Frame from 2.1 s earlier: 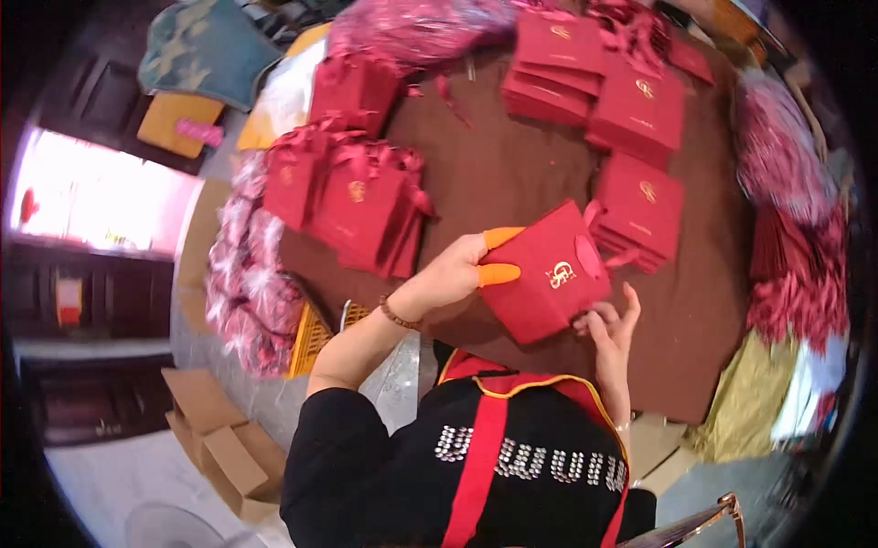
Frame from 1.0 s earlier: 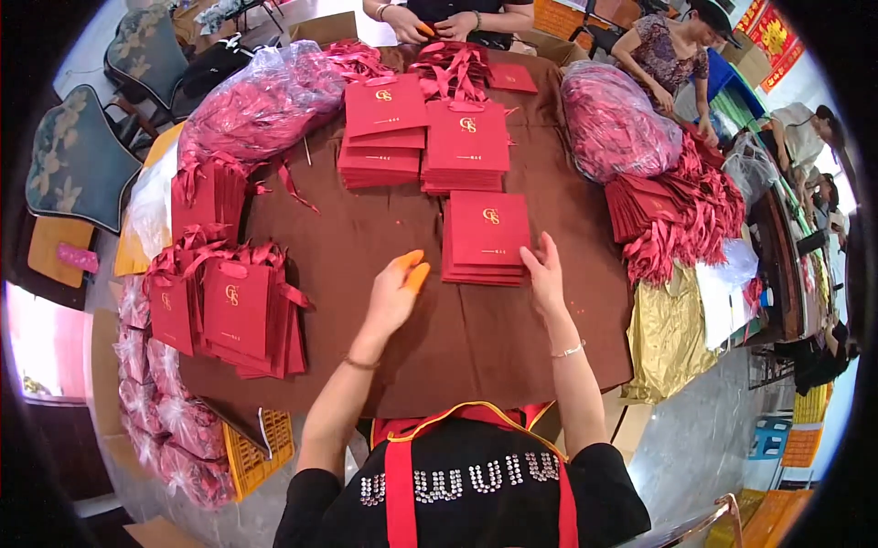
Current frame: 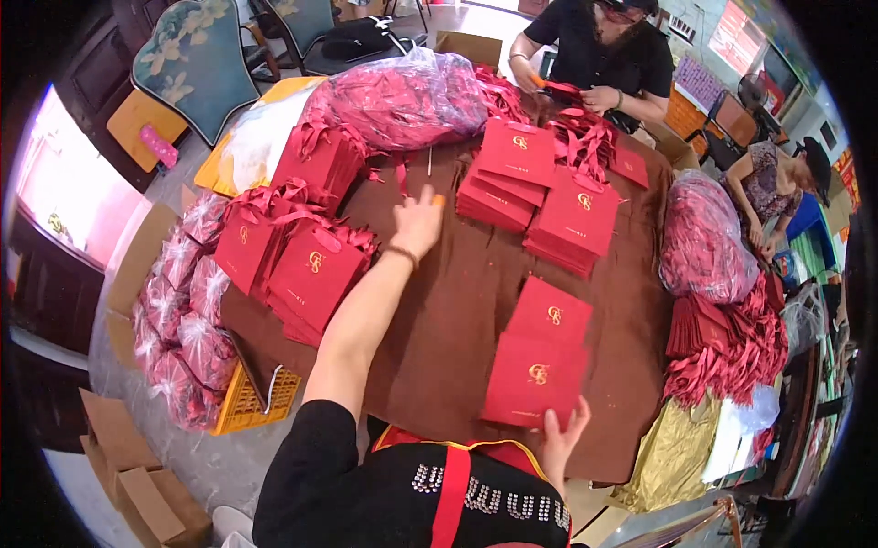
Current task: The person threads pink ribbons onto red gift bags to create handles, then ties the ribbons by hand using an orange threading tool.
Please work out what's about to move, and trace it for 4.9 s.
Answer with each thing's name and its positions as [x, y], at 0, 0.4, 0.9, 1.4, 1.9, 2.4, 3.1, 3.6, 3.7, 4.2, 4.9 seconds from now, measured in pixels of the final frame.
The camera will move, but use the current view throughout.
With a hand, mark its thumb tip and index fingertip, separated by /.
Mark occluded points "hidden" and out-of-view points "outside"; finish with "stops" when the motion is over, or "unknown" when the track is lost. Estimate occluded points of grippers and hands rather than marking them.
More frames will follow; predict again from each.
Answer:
red gift bag with gold logo: [535, 384] [505, 395] [495, 408] [490, 418] stops
pink ribbon: [402, 179] [428, 218] [478, 292] [469, 307] [471, 314] [476, 315] [483, 321] [486, 316] [489, 313] [483, 333] [478, 393]
left hand: [426, 220]/[436, 203] [437, 264]/[441, 257] [468, 368]/[477, 362] [459, 374]/[464, 368] [478, 393]/[487, 377] [486, 393]/[490, 378] [488, 393]/[488, 388] [490, 396]/[513, 372] [497, 392]/[516, 370] [496, 392]/[498, 393] [523, 348]/[520, 343]
right hand: [548, 414]/[578, 395] [547, 408]/[560, 392] [512, 380]/[518, 372] [506, 394]/[512, 389] [510, 397]/[505, 390] [510, 399]/[505, 389] [511, 402]/[504, 386] [511, 405]/[511, 390] [513, 406]/[514, 393] [508, 411]/[509, 402] [506, 403]/[506, 392]

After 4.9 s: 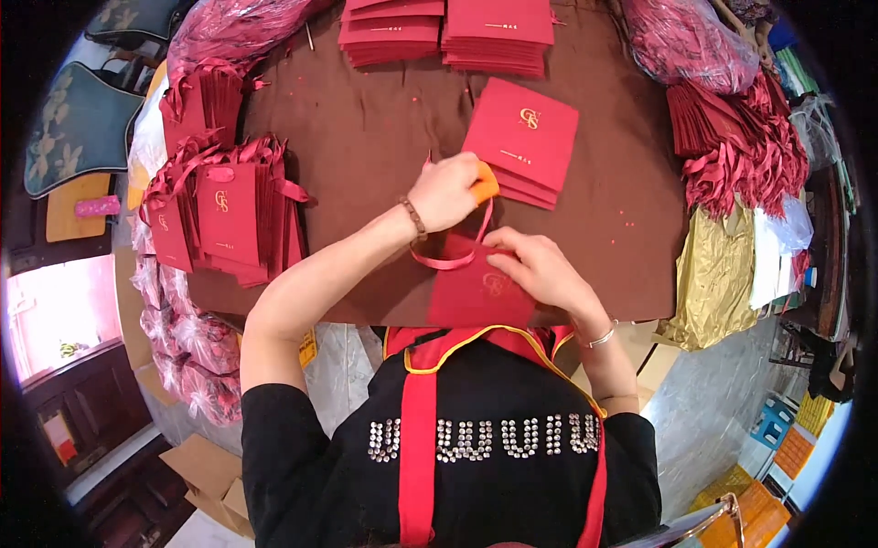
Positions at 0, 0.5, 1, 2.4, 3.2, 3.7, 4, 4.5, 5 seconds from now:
red gift bag with gold logo: [484, 286] [491, 281] [482, 285] [470, 281] [472, 280] [463, 289] [464, 288] [460, 289] [452, 292]
pink ribbon: [453, 262] [423, 244] [443, 253] [409, 269] [452, 209] [450, 205] [447, 209] [446, 216] [439, 311]
left hand: [489, 186]/[484, 182] [427, 170]/[412, 163] [444, 207]/[458, 181] [481, 272]/[476, 267] [484, 269]/[479, 262] [494, 270]/[489, 253] [489, 279]/[501, 250] [487, 273]/[488, 258] [471, 269]/[464, 272]
right hand: [493, 261]/[489, 247] [532, 273]/[541, 249] [514, 274]/[521, 246] [510, 269]/[512, 256] [506, 271]/[504, 259] [508, 274]/[506, 262] [506, 277]/[505, 268] [506, 281]/[503, 267] [486, 288]/[487, 277]

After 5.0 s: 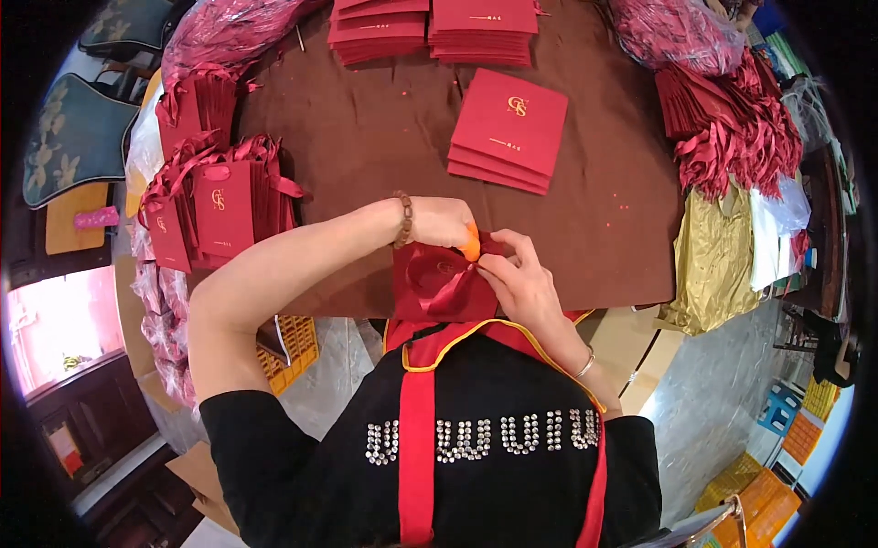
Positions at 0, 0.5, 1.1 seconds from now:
pink ribbon: [436, 299] [453, 299] [453, 280]
left hand: [467, 255]/[460, 259] [477, 237]/[475, 233] [481, 197]/[473, 194]
right hand: [483, 274]/[483, 263] [491, 265]/[489, 254] [482, 271]/[487, 242]

